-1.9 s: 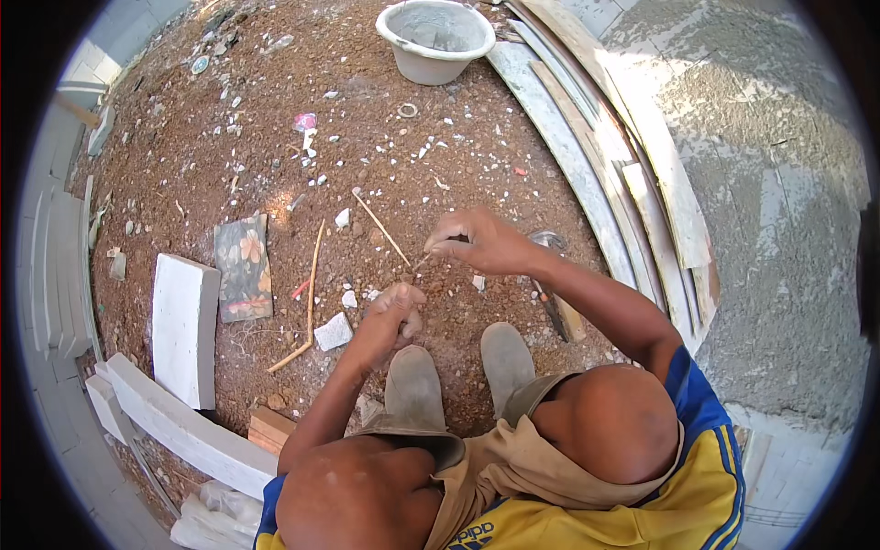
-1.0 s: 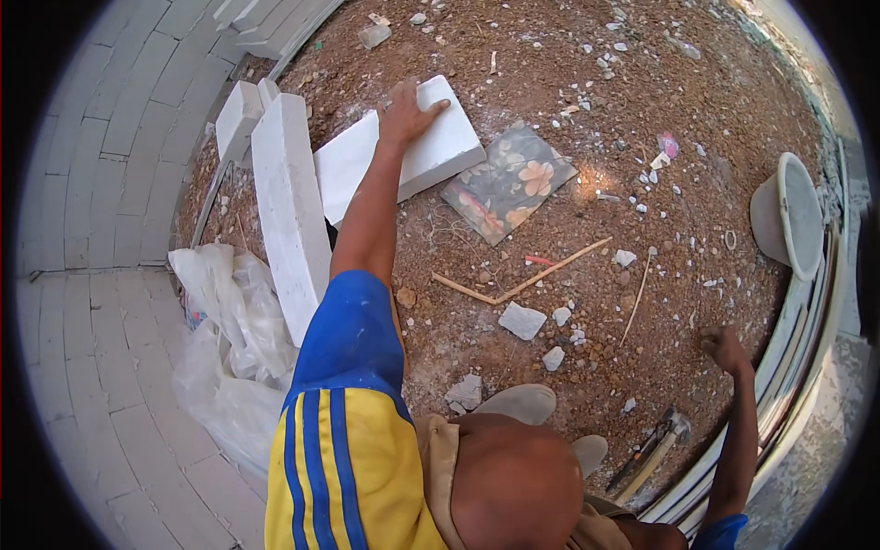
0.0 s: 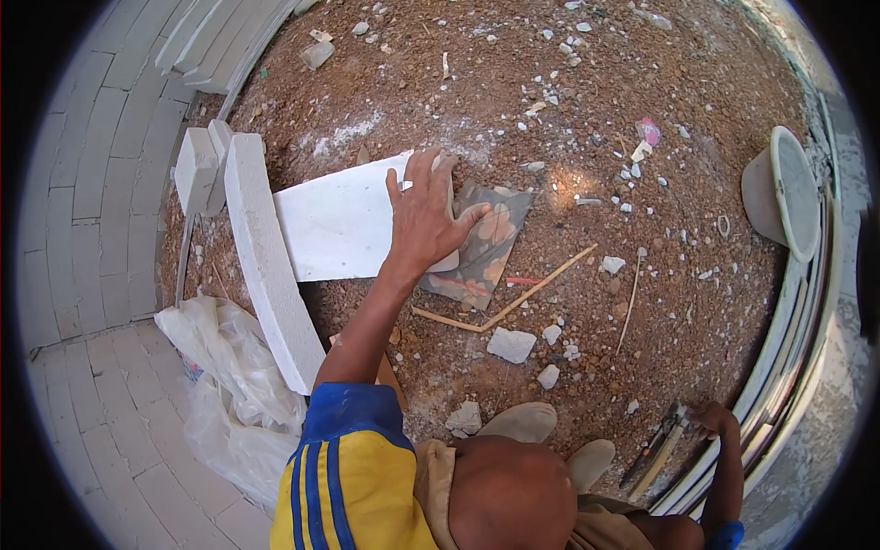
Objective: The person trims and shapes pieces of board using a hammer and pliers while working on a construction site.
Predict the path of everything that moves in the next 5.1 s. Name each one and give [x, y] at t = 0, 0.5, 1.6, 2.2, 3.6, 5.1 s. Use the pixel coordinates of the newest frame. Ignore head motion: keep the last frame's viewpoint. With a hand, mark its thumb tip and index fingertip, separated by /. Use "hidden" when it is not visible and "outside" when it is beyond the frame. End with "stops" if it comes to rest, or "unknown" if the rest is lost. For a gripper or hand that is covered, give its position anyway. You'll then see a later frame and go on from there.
bent wooden stick: [514, 304] [514, 304] [514, 304] [504, 250] [679, 469] [679, 469]
short wide pale board with nails: hidden hidden hidden hidden [694, 387] [646, 359]
claw hammer with wooden handle: [660, 451] [660, 451] [660, 451] [660, 451] [660, 451] [781, 416]
left hand: [479, 194]/[450, 154] [549, 241]/[519, 187] [422, 29]/[410, 5] [500, 248]/[485, 246] [693, 188]/[687, 201] [609, 306]/[610, 269]
right hand: [689, 413]/[695, 419] [687, 417]/[701, 415] [692, 407]/[701, 416] [704, 403]/[718, 405] [706, 467]/[723, 453] [765, 426]/[804, 400]

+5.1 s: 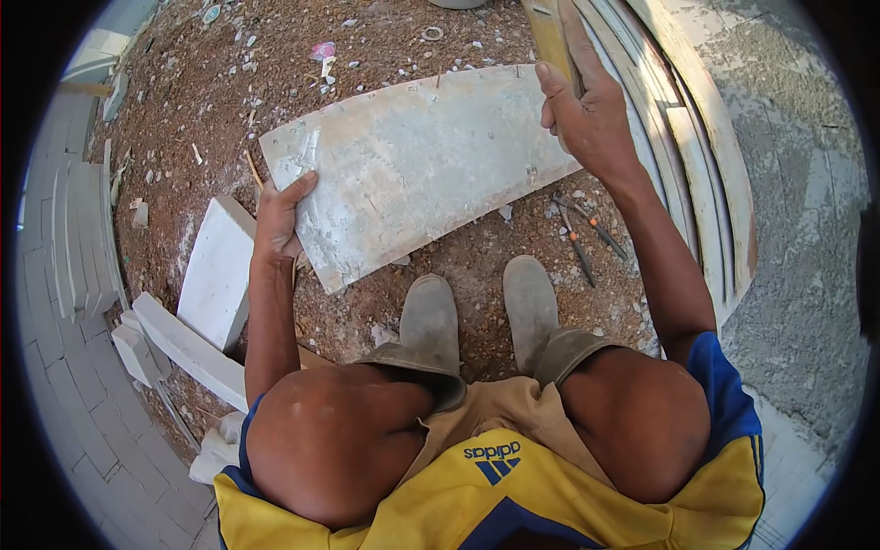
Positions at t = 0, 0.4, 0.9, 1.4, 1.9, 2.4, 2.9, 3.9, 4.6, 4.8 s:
short wide pale board with nails: [419, 168] [424, 186] [433, 186] [445, 181] [432, 180] [430, 184] [421, 191] hidden [428, 181] [428, 173]
claw hammer with wooden handle: [550, 48] [549, 56] [550, 69] [495, 97] [472, 101] [482, 100] [499, 89] [561, 38] [574, 70] [596, 47]
left hand: [317, 169]/[317, 151] [325, 185]/[331, 169] [322, 186]/[333, 179] [322, 189]/[333, 181] [322, 185]/[327, 173] [322, 196]/[327, 183] [318, 206]/[319, 195] unknown
right hand: [535, 71]/[558, 13] [538, 114]/[566, 59] [559, 130]/[577, 78] [514, 144]/[507, 103] [501, 125]/[496, 83] [496, 130]/[494, 87] [502, 119]/[511, 71] [573, 80]/[571, 37] [582, 96]/[579, 65] [596, 58]/[594, 36]

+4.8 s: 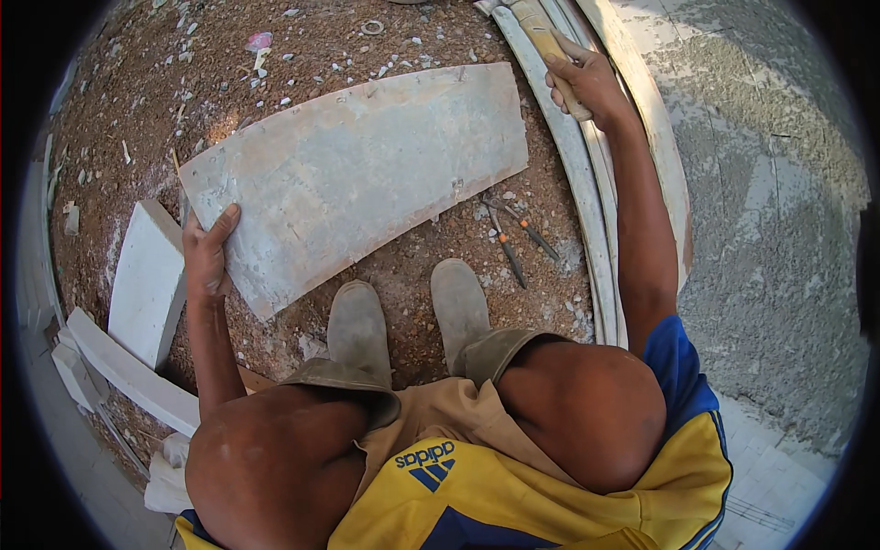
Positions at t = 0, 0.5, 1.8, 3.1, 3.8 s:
short wide pale board with nails: [357, 172] [346, 184] [356, 126] [341, 157] [343, 160]
claw hammer with wooden handle: [547, 48] [521, 84] [575, 143] stops
pliers with orange and black handles: [514, 232] [514, 232] [514, 232] [374, 192] [318, 220]
left hand: [234, 203]/[226, 184] [226, 215]/[216, 195] [267, 149]/[234, 100] [373, 204]/[359, 156] [374, 205]/[362, 157]
right hand: [547, 59]/[547, 37] [523, 96]/[528, 72] [485, 49]/[486, 31] [469, 145]/[466, 128] [434, 181]/[431, 155]

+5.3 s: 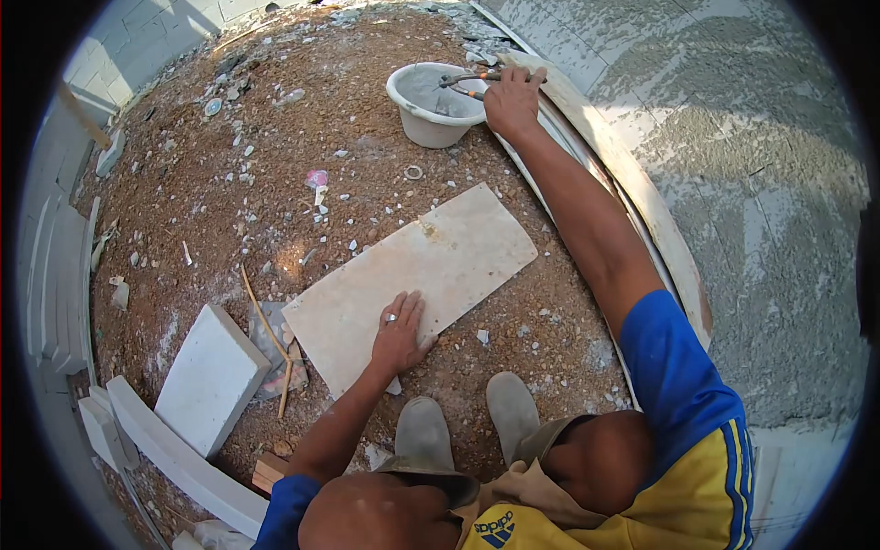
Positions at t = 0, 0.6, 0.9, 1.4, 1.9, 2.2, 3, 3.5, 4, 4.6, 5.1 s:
short wide pale board with nails: [410, 283] [411, 283] [409, 285] [410, 280] [411, 276] [412, 273] [410, 284] [411, 277] [413, 276] [408, 241] [315, 164]
pliers with orange and black handles: [481, 85] [518, 179] [532, 222] [519, 246] [526, 231] [522, 234] [533, 250] [510, 214] [499, 90] [579, 232] [550, 333]
right hand: [502, 93]/[504, 86] [546, 124]/[548, 116] [555, 215]/[552, 199] [535, 240]/[527, 220] [549, 216]/[542, 207] [548, 217]/[545, 212] [564, 254]/[560, 254] [547, 217]/[536, 204] [516, 108]/[518, 102] [565, 258]/[569, 246] [528, 294]/[539, 263]

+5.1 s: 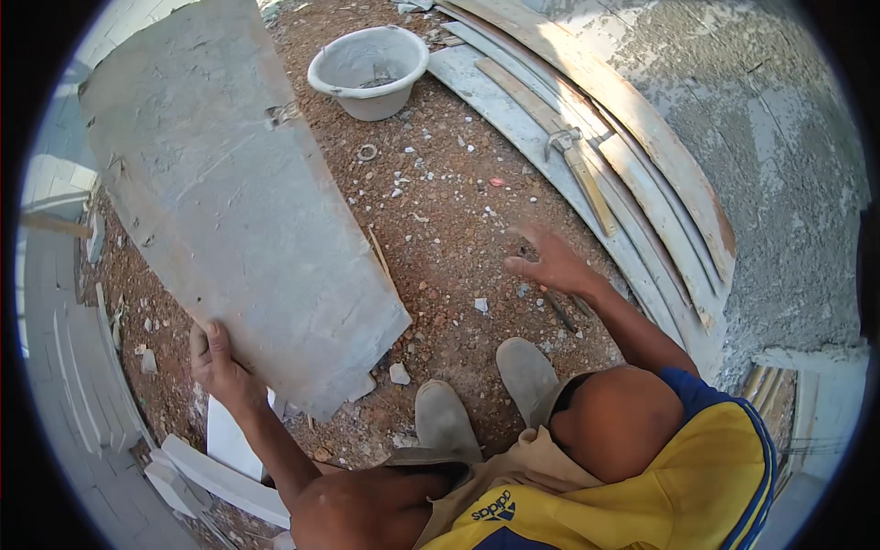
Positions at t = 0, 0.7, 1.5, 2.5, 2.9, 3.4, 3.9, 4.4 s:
short wide pale board with nails: [241, 213] [379, 139] outside outside stops
long pale board with rust stain: [633, 110] [633, 110] [633, 110] [670, 93] [665, 110] [691, 138] [663, 116] [657, 97]
left hand: [208, 322]/[215, 303] [298, 280]/[312, 263] [333, 295]/[333, 285] [305, 315]/[305, 308] [315, 304]/[313, 299] [317, 302]/[316, 295] [313, 306]/[313, 300] [317, 308]/[317, 302]
right hand: [508, 265]/[517, 224] [551, 150]/[557, 125] outside [692, 122]/[695, 122] [705, 107]/[710, 118] [700, 117]/[718, 106] [652, 131]/[660, 117] [644, 221]/[655, 166]

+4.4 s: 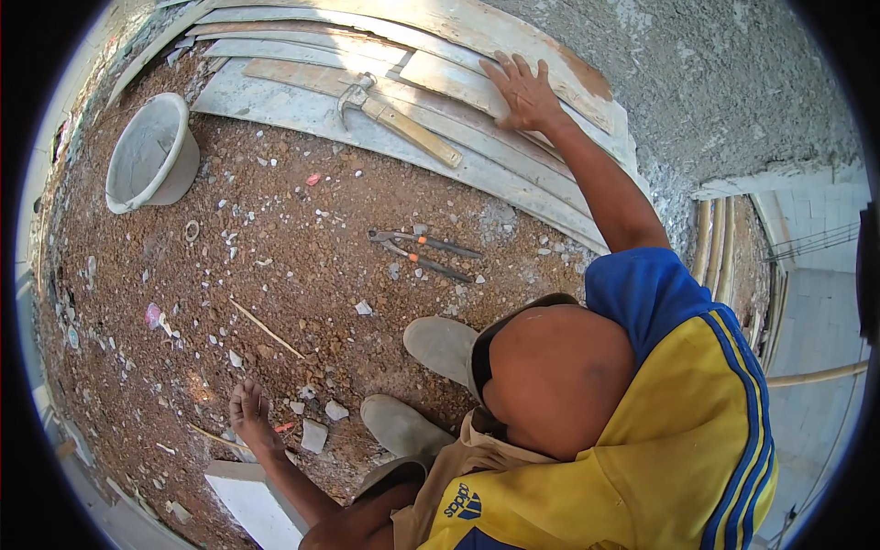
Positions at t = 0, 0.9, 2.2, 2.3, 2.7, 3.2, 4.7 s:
long pale board with rust stain: [461, 27] [461, 27] [461, 27] [461, 27] [461, 27] [461, 27] outside
short whitish board: [502, 99] [563, 44] [515, 97] [531, 71] [599, 14] [501, 33] [590, 12]
left hand: [241, 389]/[240, 380] [239, 391]/[238, 382] [246, 382]/[245, 376] [243, 384]/[243, 378] [245, 386]/[244, 379] [251, 383]/[251, 378] [243, 272]/[242, 258]
right hand: [502, 119]/[487, 57] [569, 11]/[575, 1] [492, 145]/[479, 107] [507, 86]/[497, 64] outside [458, 82]/[460, 74] outside

